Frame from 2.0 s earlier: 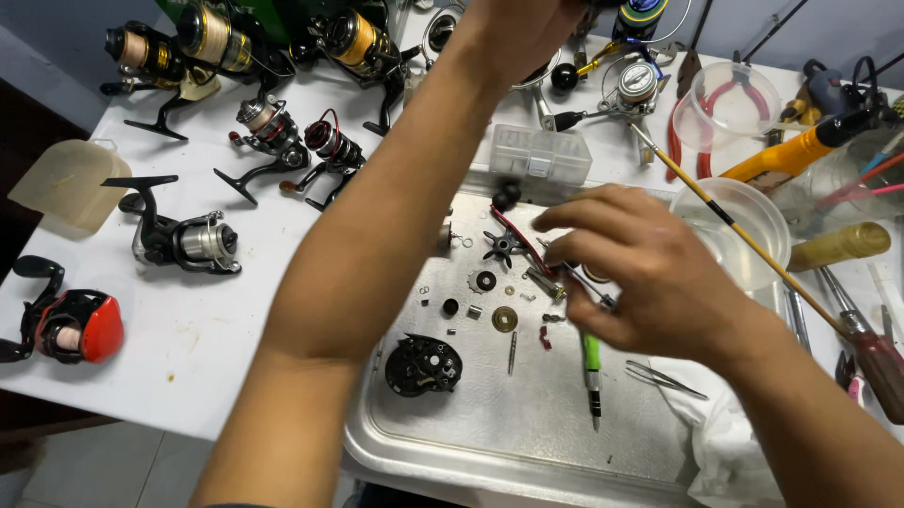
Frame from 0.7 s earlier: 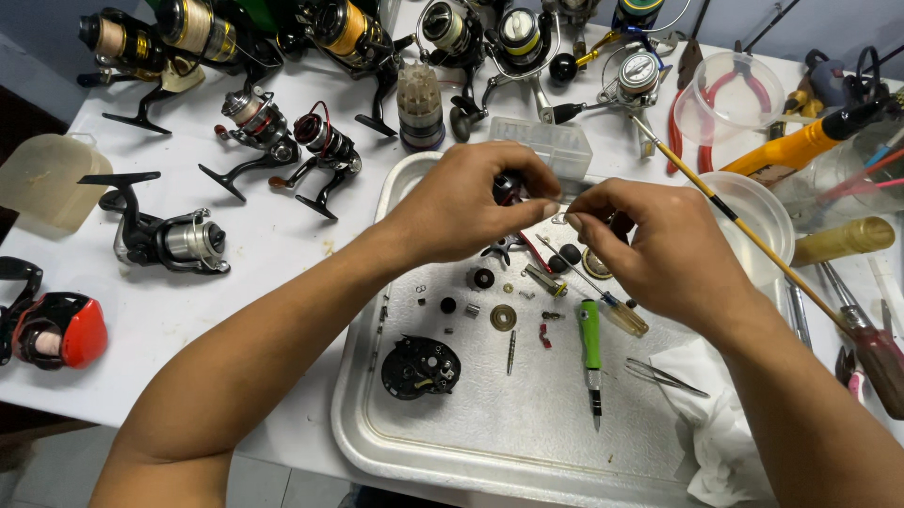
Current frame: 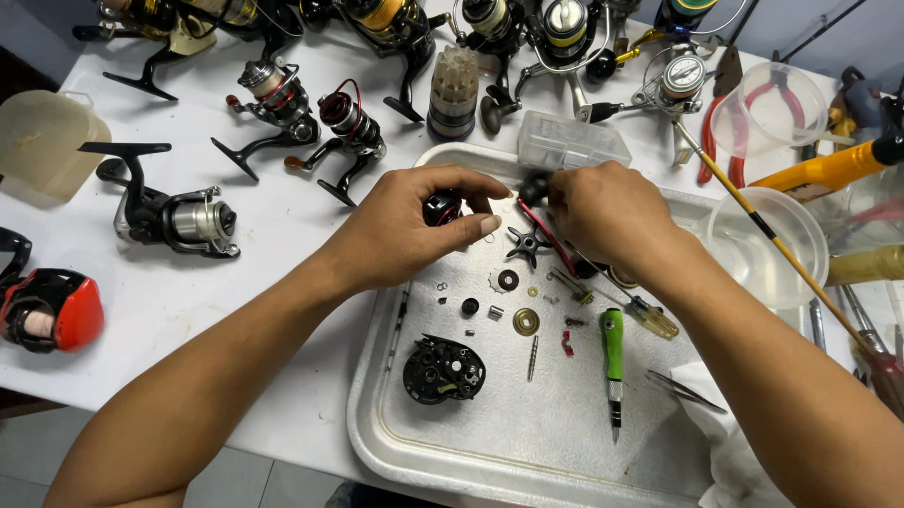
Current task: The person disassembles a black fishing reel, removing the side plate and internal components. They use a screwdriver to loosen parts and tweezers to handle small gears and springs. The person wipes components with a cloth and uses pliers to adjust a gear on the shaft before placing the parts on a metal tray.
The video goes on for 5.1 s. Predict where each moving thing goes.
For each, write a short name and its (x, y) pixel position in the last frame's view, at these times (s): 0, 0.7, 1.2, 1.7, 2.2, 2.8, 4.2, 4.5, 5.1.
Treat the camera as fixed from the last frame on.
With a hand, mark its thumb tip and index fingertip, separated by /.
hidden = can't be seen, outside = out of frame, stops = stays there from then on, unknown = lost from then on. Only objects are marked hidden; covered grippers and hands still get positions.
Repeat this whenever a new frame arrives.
black reel side plate: (442, 209) (449, 245) (570, 260) (579, 279) (603, 277) (580, 229) (517, 242) (517, 244) (490, 227)
metal tweezers: (686, 391) (686, 391) (686, 391) (686, 391) (686, 391) (686, 391) (686, 391) (686, 391) (655, 376)
left hand: (494, 219)/(507, 189) (480, 191)/(496, 187) (584, 196)/(614, 191) (591, 216)/(616, 233) (609, 239)/(638, 247) (583, 193)/(608, 203) (522, 212)/(546, 216) (521, 212)/(546, 219) (486, 193)/(521, 200)
right hand: (566, 213)/(558, 202) (612, 257)/(608, 248) (610, 314)/(643, 266) (567, 328)/(610, 273) (646, 254)/(626, 235) (678, 306)/(676, 288) (625, 300)/(615, 294) (630, 305)/(630, 313) (660, 362)/(666, 351)

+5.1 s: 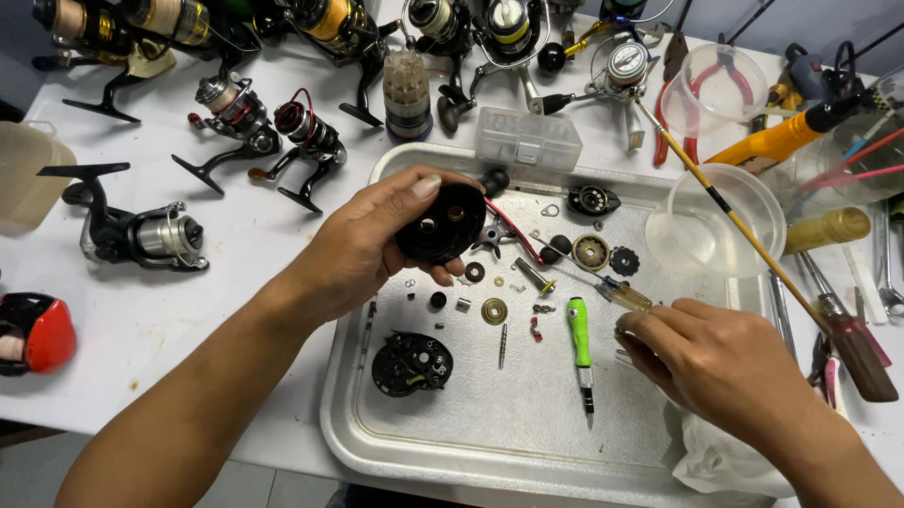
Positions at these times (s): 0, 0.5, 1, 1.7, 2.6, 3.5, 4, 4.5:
black reel side plate: (442, 222) (456, 270) (556, 329) (643, 368) (664, 378) (678, 319) (690, 335) (711, 343)
metal tweezers: (626, 357) (642, 365) (665, 376) hidden hidden (622, 366) stops
white wiping cloth: (723, 459) (723, 459) (723, 459) (723, 459) (723, 459) (703, 419) (684, 450) (661, 459)
left hand: (432, 189)/(472, 193) (456, 244)/(484, 248) (573, 290)/(584, 314) (674, 333)/(659, 365) (704, 352)/(694, 378) (666, 354)/(685, 302) (675, 370)/(683, 321) (678, 360)/(702, 324)
right hand: (628, 342)/(633, 331) (528, 371)/(537, 364) (631, 362)/(641, 355) (659, 373)/(670, 359) (679, 382)/(718, 377) (684, 451)/(694, 441) (692, 432)/(680, 411) (735, 401)/(743, 391)

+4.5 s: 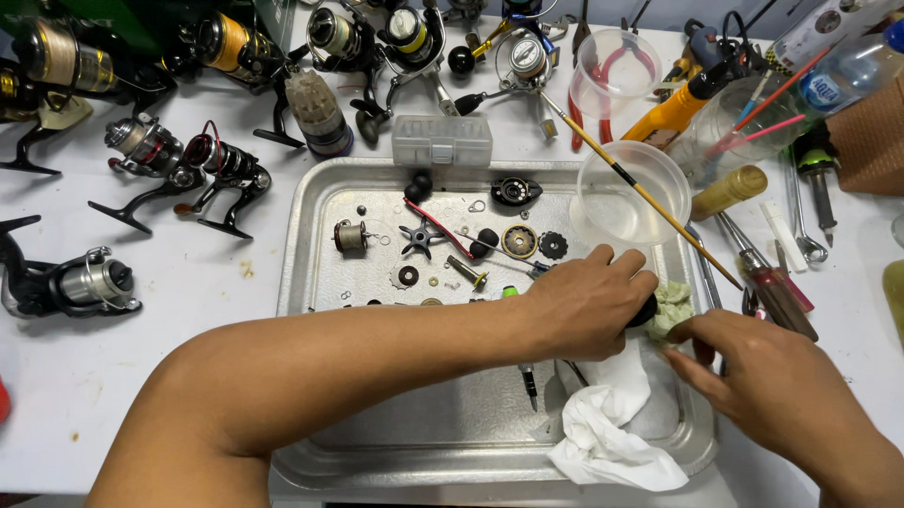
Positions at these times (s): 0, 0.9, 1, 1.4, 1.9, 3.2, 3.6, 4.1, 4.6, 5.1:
black reel side plate: (643, 309) (601, 298) stops
black round reel frame: (350, 376) (350, 376) (350, 376) (350, 376) (350, 376) (266, 269) (342, 323) (378, 376) stops
white wiping cloth: (613, 428) (617, 392) (625, 393) (645, 412) (656, 407) (589, 416) stops
left hand: (615, 330)/(631, 292) (595, 485)/(629, 377) (620, 454)/(639, 361) (609, 406)/(634, 392) (617, 401)/(639, 396) (271, 317)/(277, 236) (358, 379)/(356, 288) (385, 429)/(390, 345) (388, 260)/(373, 257) (385, 225)/(373, 224)
right hand: (671, 361)/(680, 350) (657, 416)/(651, 404) (661, 410)/(668, 410) (641, 456)/(633, 370) (686, 420)/(681, 411) (671, 429)/(642, 336) (642, 367)/(628, 301) (563, 318)/(567, 284) (504, 278)/(495, 258) (495, 271)/(482, 249)

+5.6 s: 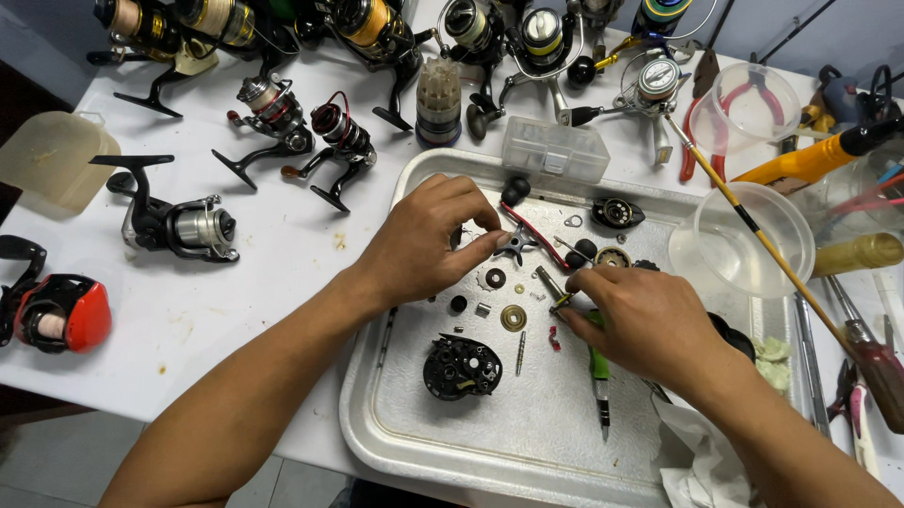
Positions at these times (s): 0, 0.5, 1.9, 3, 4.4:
metal tweezers: (655, 389) (655, 389) (655, 389) (660, 367) (617, 349)
metal drive shaft with yellow gear: (552, 286) (558, 293) (558, 313) (567, 335) (571, 343)
left hand: (504, 236)/(496, 230) (533, 288)/(550, 263) (551, 321)/(552, 306) (558, 339)/(555, 325) (558, 348)/(559, 334)
right hand: (574, 316)/(579, 292) (572, 317)/(579, 296) (653, 363)/(656, 354) (664, 385)/(642, 362) (606, 367)/(616, 333)

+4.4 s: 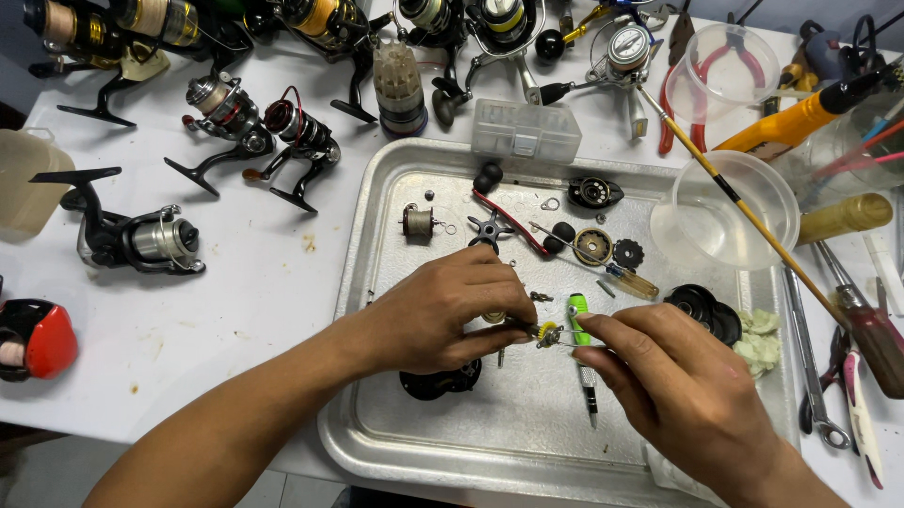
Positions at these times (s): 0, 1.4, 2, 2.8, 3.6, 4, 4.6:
metal tweezers: (583, 339) (703, 398) (717, 380) (740, 350) (605, 330) (598, 327) (594, 323)
white wiping cloth: (678, 468) (677, 422) (682, 403) (678, 453) stops
metal drive shaft with yellow gear: (542, 333) (539, 304) (536, 310) (549, 329) (552, 317) (555, 309) (557, 305)
left hand: (530, 339)/(530, 325) (524, 322)/(537, 303) (521, 326)/(533, 310) (530, 335)/(549, 323) (538, 319)/(551, 306) (537, 311)/(549, 304) (541, 309)/(547, 300)
right hand: (580, 356)/(588, 319) (660, 439)/(738, 411) (671, 422)/(715, 418) (741, 359)/(726, 331) (593, 345)/(605, 310) (588, 348)/(594, 306) (579, 329)/(583, 308)

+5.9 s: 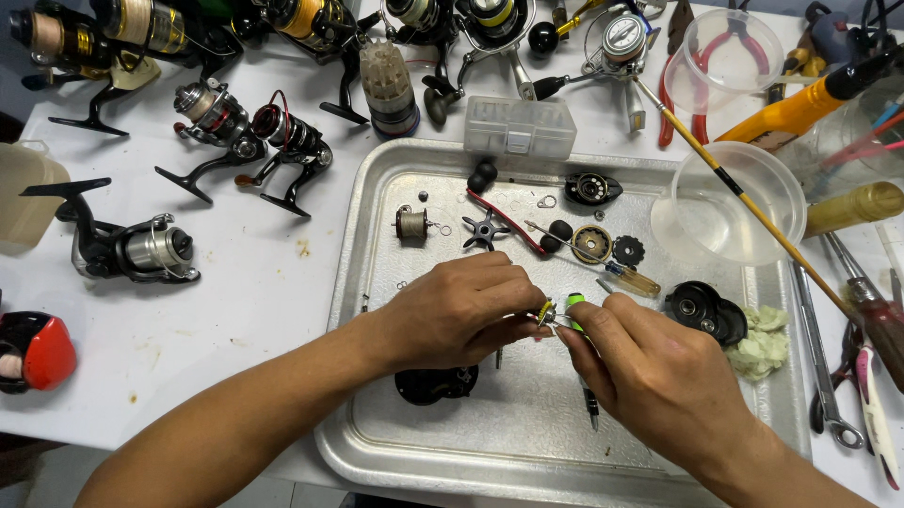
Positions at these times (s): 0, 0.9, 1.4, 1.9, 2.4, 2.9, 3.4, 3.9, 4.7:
metal tweezers: (568, 322) (559, 321) (559, 326) (559, 334) (558, 340) (601, 355) stops
metal drive shaft with yellow gear: (544, 313) (544, 315) (545, 322) (552, 314) (546, 298) (552, 298) (648, 344) (701, 367) (615, 316)
pliers with dark red handles: (846, 364) (846, 364) (846, 364) (846, 364) (846, 364) (846, 364) (893, 370) outside (825, 360)
left hand: (543, 333)/(535, 312) (542, 326)/(524, 319) (541, 328)/(524, 320) (550, 326)/(527, 315) (550, 319)/(541, 292) (562, 323)/(552, 297) (659, 374)/(646, 339) (710, 397)/(698, 362) (612, 347)/(619, 309)
right hand: (564, 331)/(574, 316) (564, 334)/(574, 322) (561, 342)/(579, 341) (566, 335)/(579, 321) (567, 347)/(582, 341) (852, 399)/(853, 395) (824, 373)/(839, 406) (838, 384)/(847, 394) (713, 344)/(759, 325)

